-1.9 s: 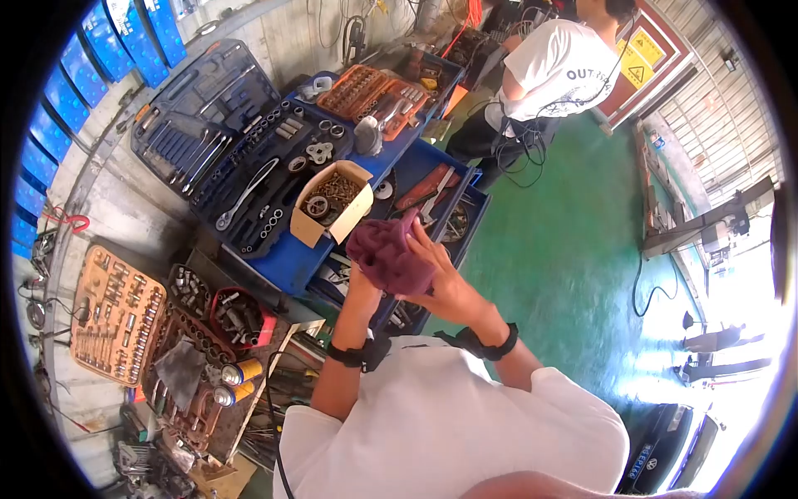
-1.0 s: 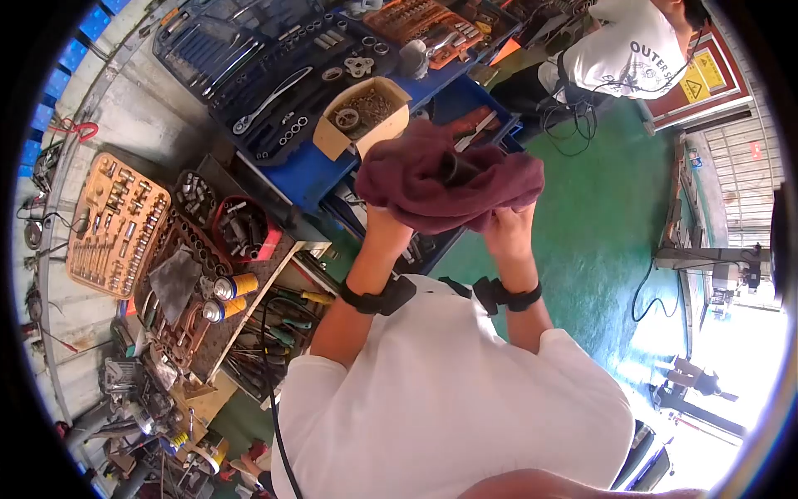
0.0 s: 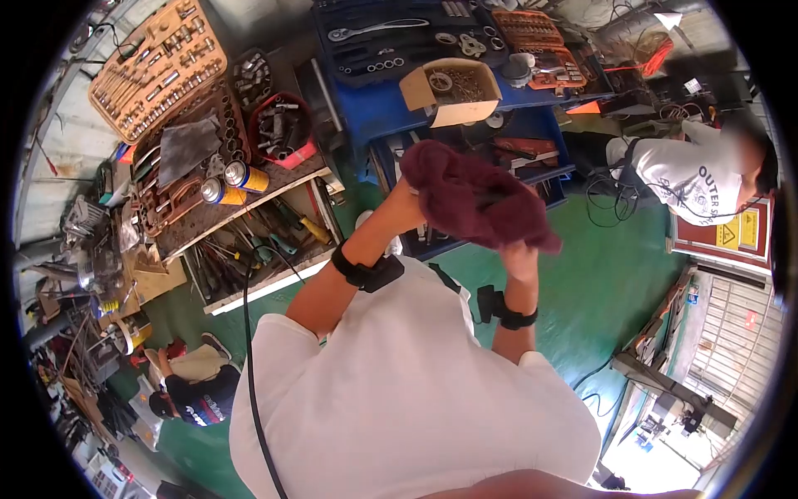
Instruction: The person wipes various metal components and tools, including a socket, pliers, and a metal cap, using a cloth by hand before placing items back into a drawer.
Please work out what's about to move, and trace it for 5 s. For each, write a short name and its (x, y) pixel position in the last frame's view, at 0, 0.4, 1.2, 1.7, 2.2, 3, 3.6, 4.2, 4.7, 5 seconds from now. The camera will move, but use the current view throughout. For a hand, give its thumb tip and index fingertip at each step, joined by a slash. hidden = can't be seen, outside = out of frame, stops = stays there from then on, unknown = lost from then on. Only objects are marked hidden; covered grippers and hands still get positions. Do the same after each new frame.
maroon cloth: (478, 200) (456, 206) (402, 223) (424, 199) (428, 175) (430, 189) (428, 186) stops
dark metal socket: (489, 200) hidden hidden (402, 192) (341, 159) (265, 125) (263, 130) hidden hidden hidden
left hand: (458, 210)/(454, 167) (398, 252)/(407, 222) (392, 217)/(404, 217) (402, 206)/(414, 191) (349, 161)/(350, 159) (268, 130)/(254, 142) (270, 133)/(254, 146) (286, 110)/(258, 115) (287, 104)/(252, 110) (294, 96)/(261, 102)
right hand: (498, 219)/(508, 187) (485, 192)/(487, 174) (411, 216)/(421, 184) (424, 203)/(434, 175) (449, 175)/(464, 158) (453, 188)/(453, 171) (452, 180)/(455, 169) stops

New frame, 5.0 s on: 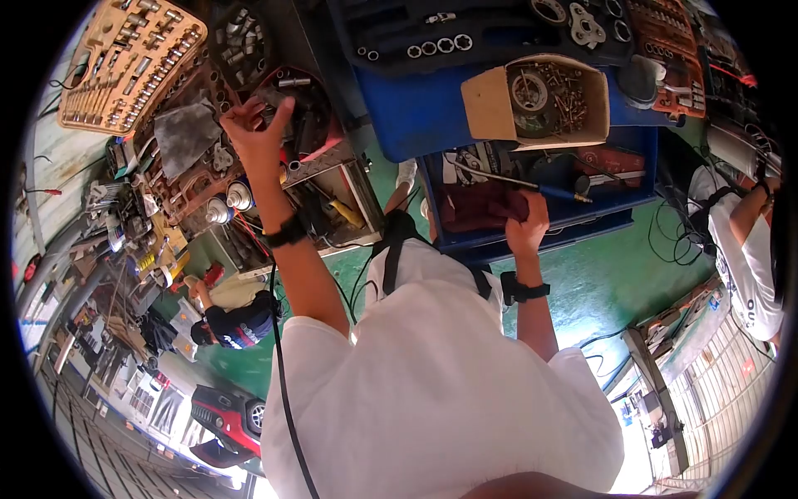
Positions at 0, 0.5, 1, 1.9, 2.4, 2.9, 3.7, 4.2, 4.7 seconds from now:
maroon cloth: (484, 207) (486, 215) (494, 203) (506, 216) (511, 228) (523, 266) (523, 268) (525, 277) (512, 276)
long dark metal socket: (263, 115) (434, 206) (474, 224) (481, 224) (491, 244) hidden hidden hidden (477, 259)
left hand: (291, 100)/(248, 109) (439, 245)/(398, 186) (475, 252)/(472, 214) (488, 253)/(490, 208) (508, 254)/(501, 229) (497, 286)/(505, 285) (499, 257)/(488, 224) (503, 262)/(492, 235) (493, 262)/(474, 258)
right hand: (516, 209)/(520, 194) (489, 222)/(491, 198) (481, 207)/(492, 179) (496, 220)/(515, 193) (507, 230)/(527, 214) (513, 283)/(531, 243) (510, 284)/(517, 266) (515, 300)/(521, 275) (513, 289)/(507, 267)

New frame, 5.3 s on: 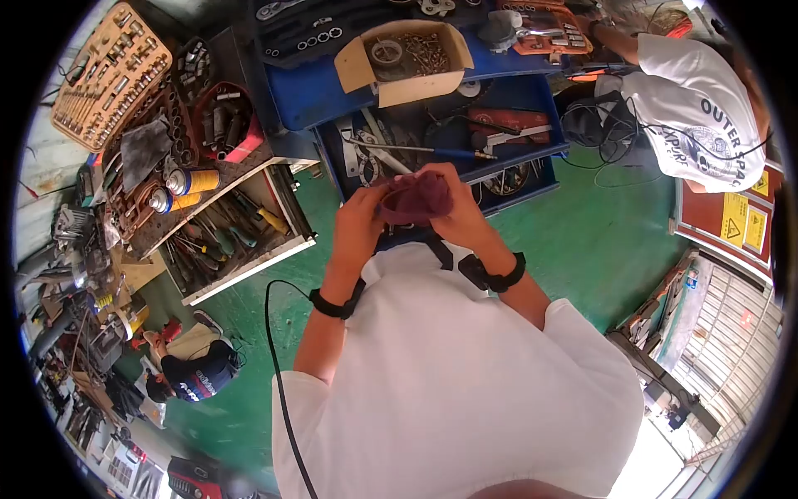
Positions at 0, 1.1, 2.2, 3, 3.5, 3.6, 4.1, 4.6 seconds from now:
maroon cloth: (415, 200) (436, 198) (409, 208) (401, 236) (421, 231) (404, 236) (388, 255) (390, 240)
long dark metal socket: hidden (396, 228) (381, 212) (355, 216) (363, 256) (357, 257) (345, 252) (345, 262)
left hand: (385, 208)/(387, 185) (384, 224)/(380, 206) (384, 230)/(377, 211) (372, 220)/(377, 197) (375, 260)/(378, 239) (372, 266)/(375, 247) (349, 260)/(349, 243) (355, 269)/(358, 247)
right hand: (418, 209)/(421, 172) (430, 209)/(435, 173) (399, 231)/(397, 193) (397, 243)/(394, 215) (405, 254)/(395, 223) (393, 257)/(383, 216) (388, 277)/(367, 239) (377, 259)/(364, 244)

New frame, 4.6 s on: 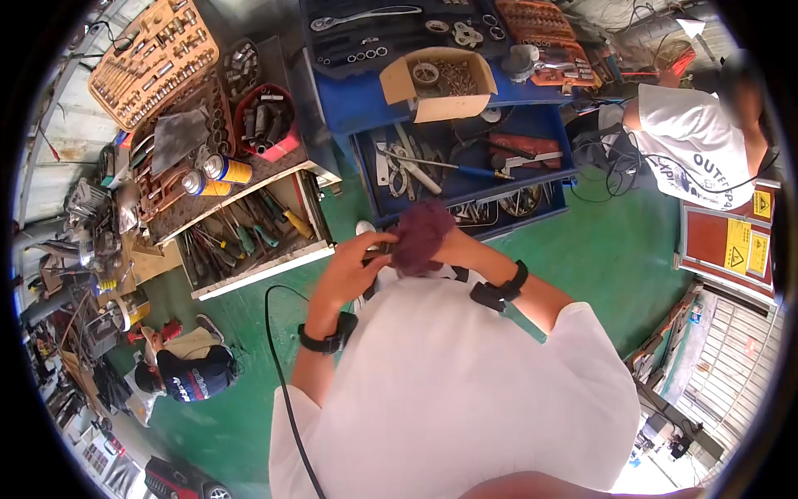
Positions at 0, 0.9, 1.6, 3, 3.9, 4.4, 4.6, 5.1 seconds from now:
maroon cloth: (421, 235) (430, 233) (438, 238) (472, 193) (359, 172) (369, 188) (368, 187) (366, 218)
long dark metal socket: (379, 249) (391, 216) (256, 120) hidden hidden hidden hidden hidden
left hand: (388, 257)/(393, 237) (400, 216)/(403, 207) (268, 116)/(254, 117) (303, 113)/(296, 122) (349, 173)/(340, 169) (368, 207)/(352, 200) (379, 195)/(355, 181) (360, 222)/(351, 213)
right hand: (407, 252)/(398, 235) (435, 244)/(425, 221) (458, 249)/(448, 222) (468, 198)/(490, 163) (481, 199)/(481, 180) (473, 179)/(471, 164) (470, 176)/(471, 163) (423, 186)/(432, 177)

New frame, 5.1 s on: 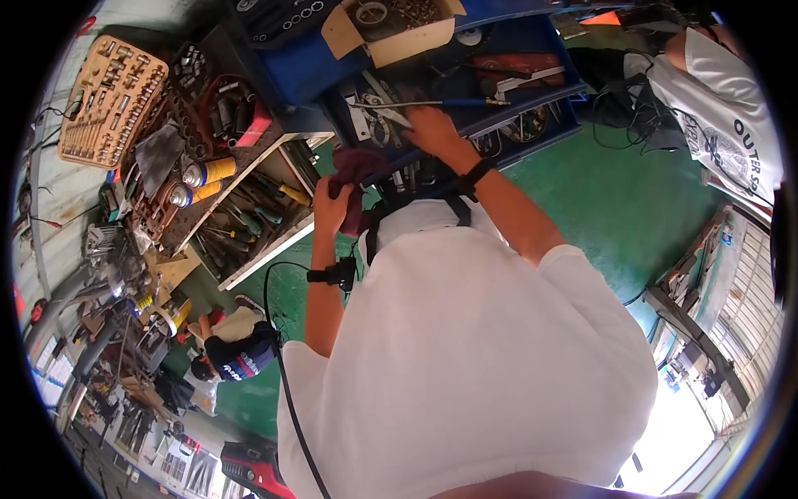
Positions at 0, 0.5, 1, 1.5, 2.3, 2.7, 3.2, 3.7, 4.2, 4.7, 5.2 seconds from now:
maroon cloth: (354, 178) (355, 179) (352, 183) (338, 160) (339, 185) (343, 204) (352, 254) (431, 208) (427, 198) (420, 171) (568, 164)
silver oil filter pliers: (388, 116) (386, 119) (379, 121) (367, 142) (362, 137) (384, 121) (390, 109) (423, 107) (398, 140) (363, 183) (302, 187)
left hand: (348, 185)/(338, 177) (355, 187)/(346, 178) (343, 183)/(339, 173) (307, 148)/(330, 134) (301, 174)/(323, 149) (336, 212)/(336, 176) (299, 224)/(342, 202) (411, 167)/(400, 138) (391, 163)/(396, 113) (375, 193)/(373, 136) (276, 208)/(315, 174)
right hand: (406, 132)/(414, 120) (398, 140)/(407, 128) (392, 138)/(399, 138) (392, 156)/(400, 159) (372, 185)/(377, 169) (375, 185)/(381, 163) (465, 181)/(393, 156) (488, 175)/(451, 139) (434, 191)/(442, 153) (428, 232)/(444, 141) (570, 171)/(550, 123)

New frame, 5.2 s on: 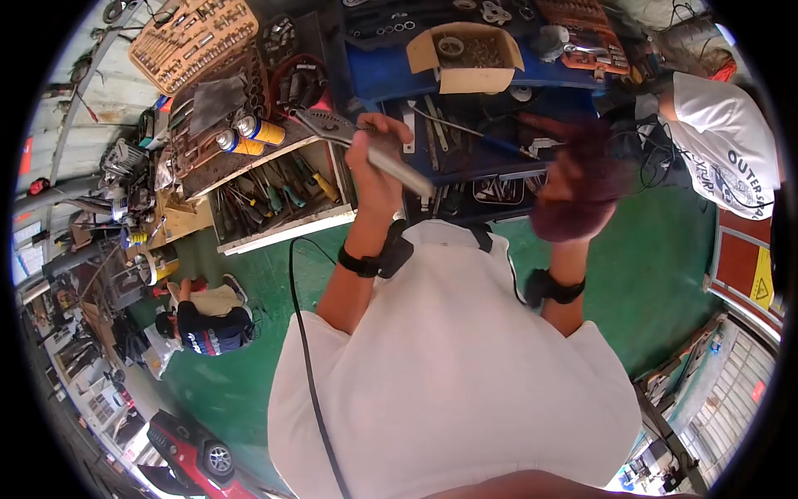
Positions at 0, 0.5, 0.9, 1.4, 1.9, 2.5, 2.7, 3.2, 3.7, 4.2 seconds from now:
maroon cloth: (581, 181) (472, 156) (480, 148) (462, 150) (462, 166) (477, 170) (479, 173) (476, 209) (454, 194) (494, 206)
silver oil filter pliers: (362, 146) (422, 118) (439, 118) (417, 142) (408, 139) (441, 134) (440, 145) (436, 174) (417, 159) (437, 183)
left hand: (344, 140)/(381, 132) (442, 137)/(441, 137) (432, 134)/(444, 139) (399, 114)/(428, 109) (382, 118)/(418, 115) (437, 126)/(454, 122) (435, 130)/(454, 133) (428, 145)/(449, 147) (405, 140)/(426, 135) (425, 167)/(438, 155)
right hand: (582, 186)/(571, 148) (465, 168)/(475, 127) (471, 150)/(474, 125) (449, 170)/(457, 136) (451, 187)/(450, 145) (452, 183)/(473, 133) (456, 190)/(474, 137) (456, 217)/(479, 178) (431, 199)/(448, 151) (478, 228)/(479, 174)

